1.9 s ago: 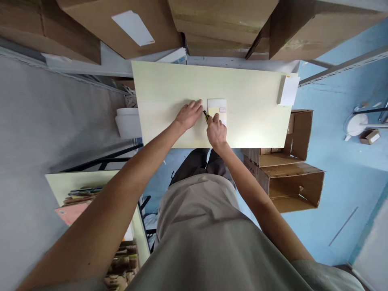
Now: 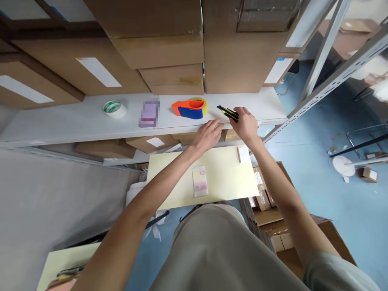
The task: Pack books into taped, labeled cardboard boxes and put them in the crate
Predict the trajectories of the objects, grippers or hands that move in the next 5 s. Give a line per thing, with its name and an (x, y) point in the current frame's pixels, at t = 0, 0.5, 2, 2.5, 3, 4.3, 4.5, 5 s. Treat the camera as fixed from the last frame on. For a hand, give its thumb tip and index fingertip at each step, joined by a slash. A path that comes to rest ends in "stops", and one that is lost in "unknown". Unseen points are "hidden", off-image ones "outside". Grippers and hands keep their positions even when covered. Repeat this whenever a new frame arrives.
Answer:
yellow and black utility knife: (230, 113) (224, 108) (229, 110) stops
pastel notebook in white wrap: (200, 181) (200, 181) (210, 167) (212, 164) (194, 168) (158, 170) stops
left hand: (219, 131)/(225, 125) (205, 153)/(209, 149) (200, 168)/(206, 172) (200, 166)/(201, 172) (192, 172)/(189, 173) (154, 176)/(154, 173) (155, 178)/(156, 173) (135, 190)/(135, 184)
right hand: (233, 118)/(233, 110) (231, 108)/(229, 107) (217, 166)/(219, 166) (218, 162)/(221, 163) (202, 167)/(201, 164) unknown

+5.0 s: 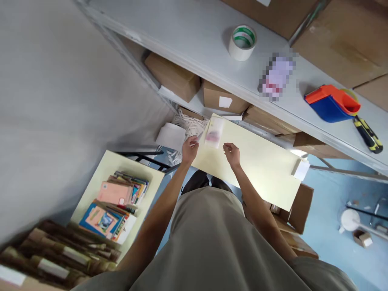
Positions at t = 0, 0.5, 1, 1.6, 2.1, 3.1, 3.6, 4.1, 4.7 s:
small cardboard box with white labels: hidden outside outside outside outside (93, 183) (91, 165) (97, 125) (102, 109)
thin white paper strip: (199, 137) (170, 186) (83, 287) outside outside (224, 159) (200, 138) (190, 123) (181, 109)
left hand: (197, 144)/(197, 138) (158, 202)/(152, 194) outside outside outside (75, 241)/(83, 244) (84, 218)/(91, 213) (60, 160)/(76, 167) (56, 133)/(74, 141)
right hand: (223, 145)/(223, 145) (187, 173)/(188, 170) (78, 284)/(96, 258) outside outside (230, 175)/(227, 168) (203, 151)/(204, 147) unknown

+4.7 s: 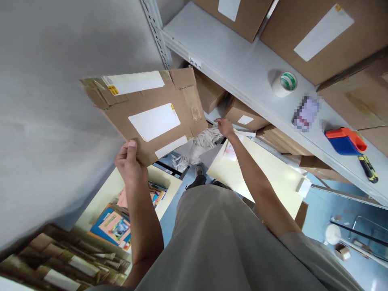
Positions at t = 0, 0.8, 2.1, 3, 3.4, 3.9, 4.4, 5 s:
small cardboard box with white labels: (152, 117) (258, 146) (283, 185) (283, 187) (282, 187) (283, 191) (286, 190) (282, 190)
left hand: (135, 141)/(137, 148) (231, 145)/(228, 140) (275, 179)/(264, 172) (267, 180)/(270, 169) (267, 182)/(265, 164) (269, 202)/(268, 170) (277, 200)/(269, 167) (268, 188)/(269, 169)
right hand: (217, 124)/(212, 122) (283, 167)/(282, 163) (304, 195)/(290, 188) (302, 195)/(289, 190) (301, 195)/(288, 190) (300, 195)/(288, 190) (292, 194)/(285, 189) (295, 195)/(288, 186)

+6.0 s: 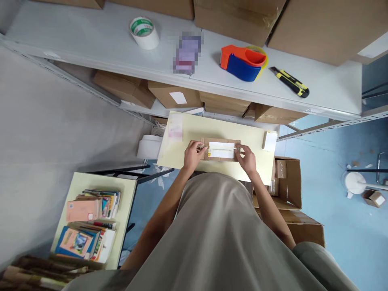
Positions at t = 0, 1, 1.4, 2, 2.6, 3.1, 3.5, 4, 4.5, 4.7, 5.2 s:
small cardboard box with white labels: (221, 150) (205, 147) (205, 147) (205, 147) (205, 147) (205, 147) (205, 147) (205, 147) (205, 147) (208, 147) (213, 146)
orange and blue tape dispenser: (244, 63) (243, 63) (230, 89) (218, 142) (218, 152) (219, 156) (219, 167) (230, 147) (226, 146) (227, 146) (233, 148)
left hand: (205, 147)/(203, 146) (230, 86)/(232, 90) (214, 130)/(217, 127) (209, 156)/(209, 153) (201, 158)/(203, 151) (201, 160)/(205, 152) (206, 157)/(208, 161) (196, 142)/(195, 149) (202, 143)/(201, 148) (204, 143)/(202, 147) (209, 146)/(206, 148)
right hand: (235, 149)/(235, 147) (238, 74)/(245, 58) (226, 100)/(233, 95) (213, 150)/(215, 147) (218, 167)/(223, 153) (221, 169)/(224, 156) (219, 171)/(231, 167) (222, 151)/(240, 150) (219, 150)/(234, 149) (220, 150)/(235, 150) (225, 151)/(242, 151)

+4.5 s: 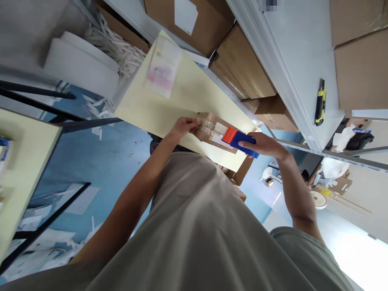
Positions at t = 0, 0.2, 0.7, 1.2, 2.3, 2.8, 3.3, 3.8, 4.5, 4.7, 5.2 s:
small cardboard box with white labels: (215, 132) (217, 132) (224, 134) (232, 139) (217, 137) (220, 139) (226, 149) (226, 149) (214, 137) (213, 136) (223, 120)
orange and blue tape dispenser: (240, 141) (241, 142) (244, 145) (246, 146) (245, 148) (244, 144) (330, 77) (308, 73) stops
left hand: (205, 120)/(199, 125) (206, 121)/(200, 124) (213, 129)/(206, 127) (219, 149)/(228, 118) (194, 142)/(208, 114) (204, 150)/(214, 113) (288, 119)/(326, 93) (228, 117)/(230, 94) (195, 131)/(188, 133) (197, 129)/(190, 133) (189, 133)/(192, 128)
right hand: (236, 145)/(245, 148) (237, 145)/(246, 148) (240, 148)/(249, 150) (241, 150)/(245, 149) (241, 150)/(246, 150) (242, 146)/(246, 146) (316, 91)/(320, 85) (287, 95)/(307, 78) (222, 142)/(222, 143) (226, 141)/(221, 141) (230, 149)/(227, 141)

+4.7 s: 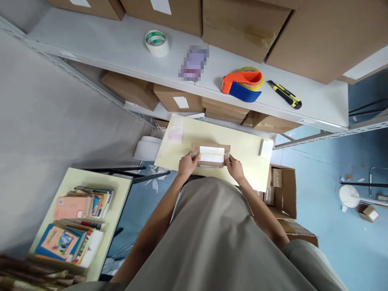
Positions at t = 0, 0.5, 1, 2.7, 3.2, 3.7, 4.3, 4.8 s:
pastel notebook in white wrap: (176, 130) (176, 130) (176, 130) (177, 132) (179, 134) (183, 135) (217, 139) (209, 138)
small cardboard box with white labels: (211, 155) (214, 141) (213, 151) (227, 151) (227, 151) (227, 151) (227, 151) (209, 149)
left hand: (199, 155)/(195, 159) (194, 159)/(196, 156) (194, 151)/(197, 145) (170, 137)/(172, 133) (172, 136)/(173, 133) (171, 131)/(176, 131) (212, 138)/(209, 137) (201, 150)/(202, 142)
right hand: (225, 156)/(225, 159) (232, 162)/(229, 156) (234, 154)/(230, 152) (174, 135)/(177, 134) unknown

